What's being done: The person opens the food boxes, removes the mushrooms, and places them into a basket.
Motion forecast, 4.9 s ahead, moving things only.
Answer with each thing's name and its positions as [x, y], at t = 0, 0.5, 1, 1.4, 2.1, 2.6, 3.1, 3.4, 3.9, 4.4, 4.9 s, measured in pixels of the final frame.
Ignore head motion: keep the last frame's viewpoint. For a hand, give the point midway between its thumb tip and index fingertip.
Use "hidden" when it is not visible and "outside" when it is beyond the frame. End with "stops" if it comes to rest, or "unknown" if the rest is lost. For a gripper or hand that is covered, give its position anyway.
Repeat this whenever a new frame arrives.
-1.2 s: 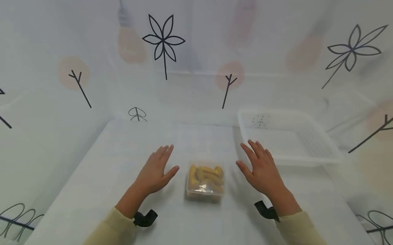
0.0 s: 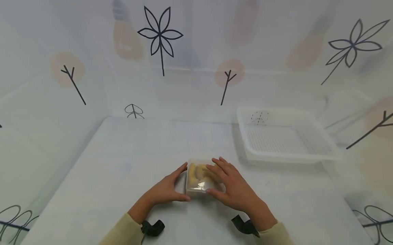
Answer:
right hand: [212, 179] [212, 179] [207, 185] [205, 185] [203, 187] [201, 187] [202, 186] [202, 182] [207, 163] [209, 138] [213, 132]

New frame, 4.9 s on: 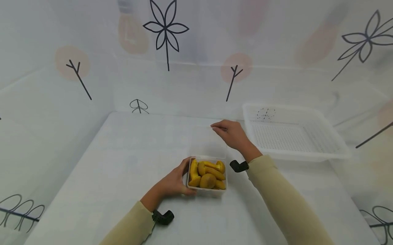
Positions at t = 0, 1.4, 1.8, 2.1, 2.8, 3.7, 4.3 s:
yellow mushroom with broad brownish cap and curved stem: [209, 171] [203, 168] [202, 168] [200, 168] [201, 167] [209, 153] [241, 135]
right hand: [218, 128] [213, 167] [212, 170] [205, 166] [202, 169] [212, 150] [248, 130]

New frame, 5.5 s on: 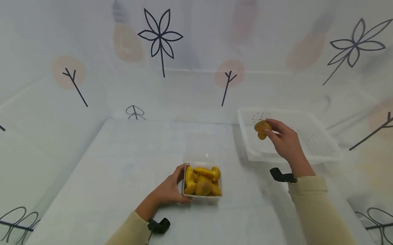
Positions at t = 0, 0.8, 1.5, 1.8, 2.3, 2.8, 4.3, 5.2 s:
yellow mushroom with broad brownish cap and curved stem: [262, 129] [270, 134] [271, 139] [262, 150] stops
right hand: [272, 125] [278, 130] [278, 138] [277, 139] [269, 137] [259, 141] [222, 168] [221, 176]

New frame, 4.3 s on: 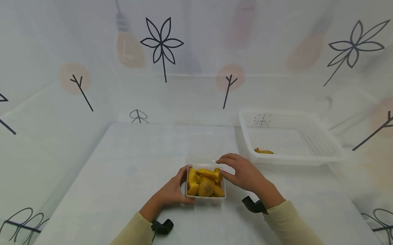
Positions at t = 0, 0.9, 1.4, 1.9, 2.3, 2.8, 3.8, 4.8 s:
yellow mushroom with small cap and long stem: [211, 174] [210, 174] [210, 174] [211, 171] [215, 166] [222, 161] [242, 147] [261, 137]
right hand: [224, 170] [223, 177] [220, 177] [220, 174] [226, 169] [234, 162] [254, 148] [273, 141]

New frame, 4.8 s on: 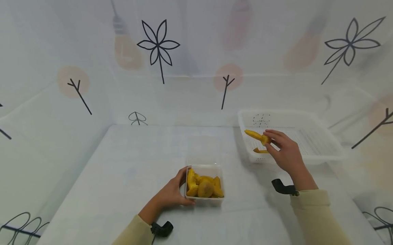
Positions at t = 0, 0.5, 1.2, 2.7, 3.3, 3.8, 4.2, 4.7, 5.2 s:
yellow mushroom with small cap and long stem: [259, 137] [267, 137] [272, 138] [272, 148] stops
right hand: [271, 140] [278, 139] [282, 141] [280, 143] [272, 141] [261, 145] [252, 151] [242, 157] [232, 164]

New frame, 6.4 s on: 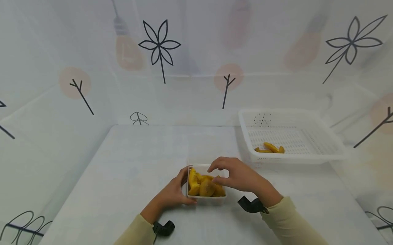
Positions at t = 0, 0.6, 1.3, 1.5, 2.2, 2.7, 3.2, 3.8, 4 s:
yellow mushroom with round brownish cap: [207, 189] [207, 189] [206, 188] [206, 188] [207, 186] [209, 185] [210, 185] [210, 183] [211, 180]
right hand: [216, 178] [210, 186] [209, 192] [209, 191] [210, 185] [213, 185] [215, 187] [217, 183] [220, 180]

